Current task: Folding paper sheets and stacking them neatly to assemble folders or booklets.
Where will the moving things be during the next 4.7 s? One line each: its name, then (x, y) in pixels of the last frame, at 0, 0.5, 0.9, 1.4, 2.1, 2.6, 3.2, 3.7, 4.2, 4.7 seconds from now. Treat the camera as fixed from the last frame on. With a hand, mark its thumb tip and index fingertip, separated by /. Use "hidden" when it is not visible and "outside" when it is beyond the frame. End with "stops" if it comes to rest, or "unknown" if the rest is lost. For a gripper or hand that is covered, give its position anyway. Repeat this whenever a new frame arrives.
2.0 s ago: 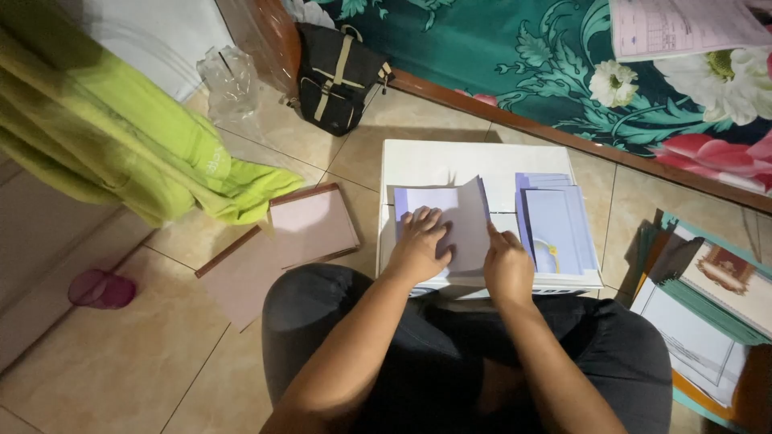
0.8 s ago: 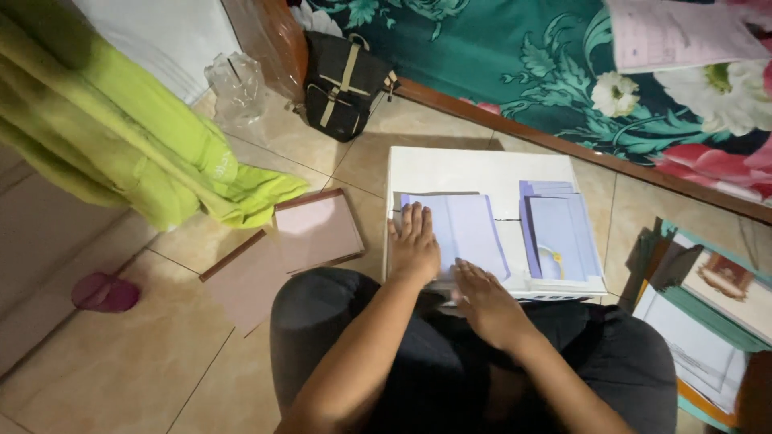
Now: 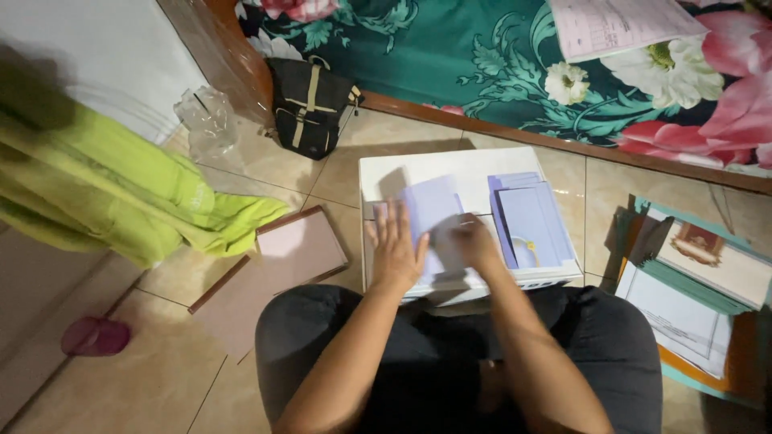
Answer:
lavender paper sheet: (434, 221) (532, 224) (532, 224) (532, 224) (532, 224) (532, 224) (532, 224) (532, 224) (532, 224) hidden
lavender paper sheet: (436, 232) (427, 231) (425, 235) (423, 236) (407, 237) (401, 240) (401, 237) (399, 235) (395, 235) (523, 203)
left hand: (425, 234)/(402, 202) (442, 258)/(426, 228) (438, 263)/(425, 231) (434, 267)/(423, 234) (423, 238)/(424, 232) (411, 247)/(403, 223) (396, 257)/(397, 215) (404, 242)/(388, 212) (392, 250)/(361, 208) (454, 247)/(450, 217)
right hand: (457, 234)/(459, 227) (465, 228)/(478, 231) (462, 246)/(482, 232) (457, 252)/(471, 229) (436, 247)/(435, 246) (411, 238)/(414, 214) (437, 265)/(440, 248) (416, 226)/(429, 227) (415, 235)/(417, 229) (536, 208)/(547, 194)

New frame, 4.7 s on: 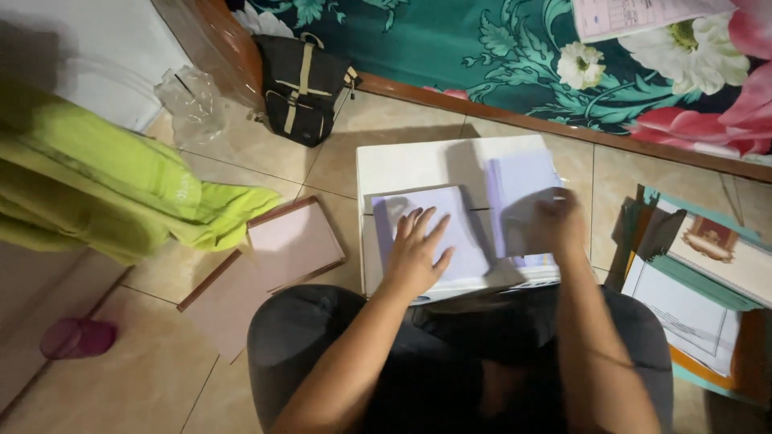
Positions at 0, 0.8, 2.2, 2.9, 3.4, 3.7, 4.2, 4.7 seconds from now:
lavender paper sheet: (526, 203) (539, 217) (539, 217) hidden hidden hidden hidden hidden
lavender paper sheet: (432, 233) (414, 233) (401, 234) (506, 195) (538, 221) stops
lavender paper sheet: hidden (444, 231) (444, 231) (444, 231) (428, 233) (420, 236) (411, 238) (410, 240)
left hand: (453, 251)/(449, 219) (426, 243)/(428, 230) (402, 250)/(403, 209) (425, 239)/(426, 208) (443, 259)/(428, 228) (438, 259)/(429, 230) (431, 262)/(428, 236) (428, 250)/(426, 237)
right hand: (539, 209)/(552, 194) (444, 246)/(441, 234) (418, 229)/(435, 227) (516, 207)/(526, 187) (457, 236)/(473, 227) (461, 234)/(474, 233) (461, 247)/(465, 223) (456, 252)/(461, 235)

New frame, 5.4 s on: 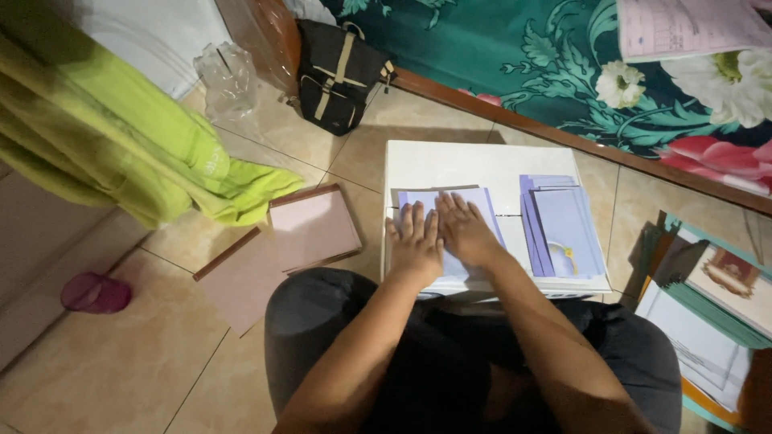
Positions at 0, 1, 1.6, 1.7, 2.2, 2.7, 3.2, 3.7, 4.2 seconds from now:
lavender paper sheet: (425, 231) (437, 220) (566, 232) stops
lavender paper sheet: (485, 216) (485, 216) (485, 216) (469, 229) (410, 248) (404, 241) (420, 243) (433, 238) (436, 233)
left hand: (440, 242)/(434, 212) (439, 237)/(433, 192) (473, 268)/(456, 226) (473, 268)/(454, 224) (439, 209)/(440, 208) (435, 233)/(427, 207) (434, 232)/(428, 204) (443, 230)/(437, 197) (441, 233)/(438, 197)
right hand: (443, 231)/(440, 200) (451, 231)/(462, 229) (520, 245)/(531, 232) (490, 243)/(503, 235) (442, 276)/(450, 247) (434, 217)/(440, 190) (462, 290)/(471, 268) (453, 219)/(466, 226) (454, 220)/(464, 220)

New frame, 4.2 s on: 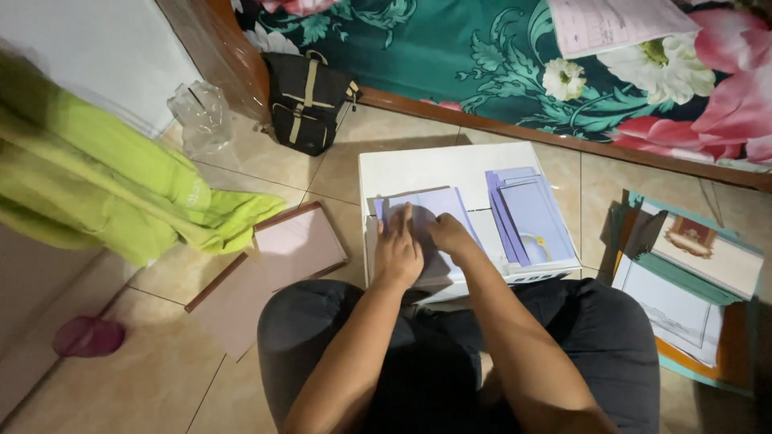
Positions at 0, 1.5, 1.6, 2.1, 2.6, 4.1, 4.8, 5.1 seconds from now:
lavender paper sheet: (405, 236) (540, 225) (540, 225) (540, 225) (540, 225) (540, 225) hidden hidden
lavender paper sheet: (451, 209) (428, 229) (427, 227) (406, 229) (394, 240) (406, 233) (523, 225) (519, 223)
lavender paper sheet: hidden hidden hidden (432, 212) (432, 212) (432, 212) (432, 212) (416, 228)
left hand: (414, 239)/(408, 205) (438, 253)/(428, 228) (439, 253)/(430, 231) (389, 215)/(385, 207) (406, 244)/(397, 218) (429, 274)/(422, 264) (446, 264)/(437, 238) (440, 261)/(430, 234)
right hand: (426, 225)/(436, 225) (462, 231)/(469, 235) (456, 233)/(464, 237) (416, 265)/(418, 254) (407, 225)/(406, 201) (440, 240)/(445, 239) (507, 230)/(528, 216) (448, 240)/(464, 236)

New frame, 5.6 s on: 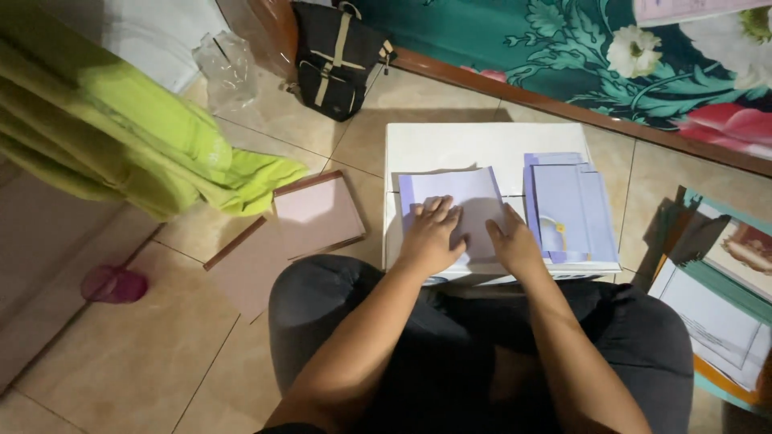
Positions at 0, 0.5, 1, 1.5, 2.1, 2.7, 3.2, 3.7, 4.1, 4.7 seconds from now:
lavender paper sheet: (454, 213) (459, 213) (448, 209) (442, 212) (418, 218) (422, 220) (412, 220) (553, 197) (569, 219) (569, 219)
lavender paper sheet: hidden hidden (484, 193) (478, 205) (464, 210) (464, 210) (464, 210) (464, 210) (456, 208) (438, 204)
left hand: (464, 242)/(459, 209) (458, 237)/(457, 217) (462, 208)/(454, 211) (450, 221)/(446, 211) (437, 222)/(431, 194) (432, 222)/(432, 193) (417, 207)/(382, 182) (469, 221)/(471, 190) (473, 237)/(459, 207) (456, 205)/(450, 215)
right hand: (491, 225)/(506, 211) (488, 232)/(489, 208) (469, 238)/(475, 196) (477, 225)/(493, 192) (439, 220)/(437, 192) (461, 250)/(468, 235) (444, 231)/(444, 224) (567, 212)/(585, 195) (497, 224)/(506, 218) (452, 256)/(452, 226)

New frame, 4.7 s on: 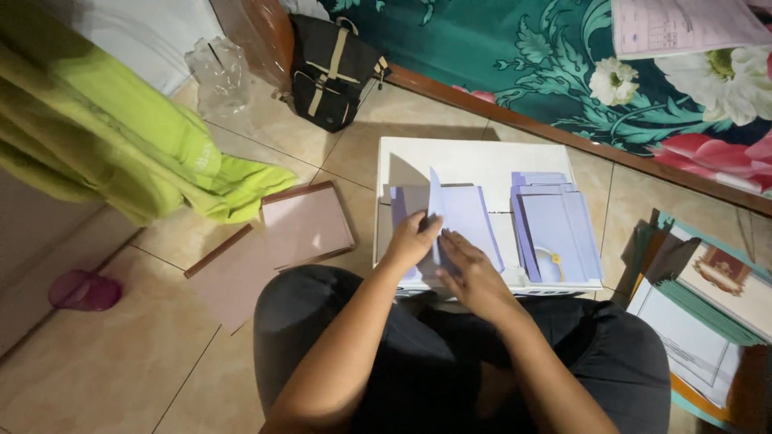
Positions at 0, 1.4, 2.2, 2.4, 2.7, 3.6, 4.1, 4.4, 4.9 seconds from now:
lavender paper sheet: (431, 221) (404, 229) (544, 233) stops
lavender paper sheet: (469, 221) (469, 221) (469, 221) (439, 227) (428, 226) (426, 227) (425, 234) (405, 232) (391, 233)
left hand: (444, 219)/(439, 228) (401, 215)/(371, 189) (455, 254)/(445, 228) (454, 254)/(443, 224) (453, 255)/(443, 226) (458, 228)/(448, 231) (448, 237)/(439, 231) (415, 230)/(402, 175) (421, 233)/(415, 206)
right hand: (440, 270)/(441, 240) (429, 243)/(438, 231) (548, 241)/(566, 224) (474, 244)/(489, 240) (471, 252)/(481, 243) (457, 263)/(460, 241) (455, 256)/(479, 216) (438, 273)/(436, 248) (424, 217)/(428, 192)

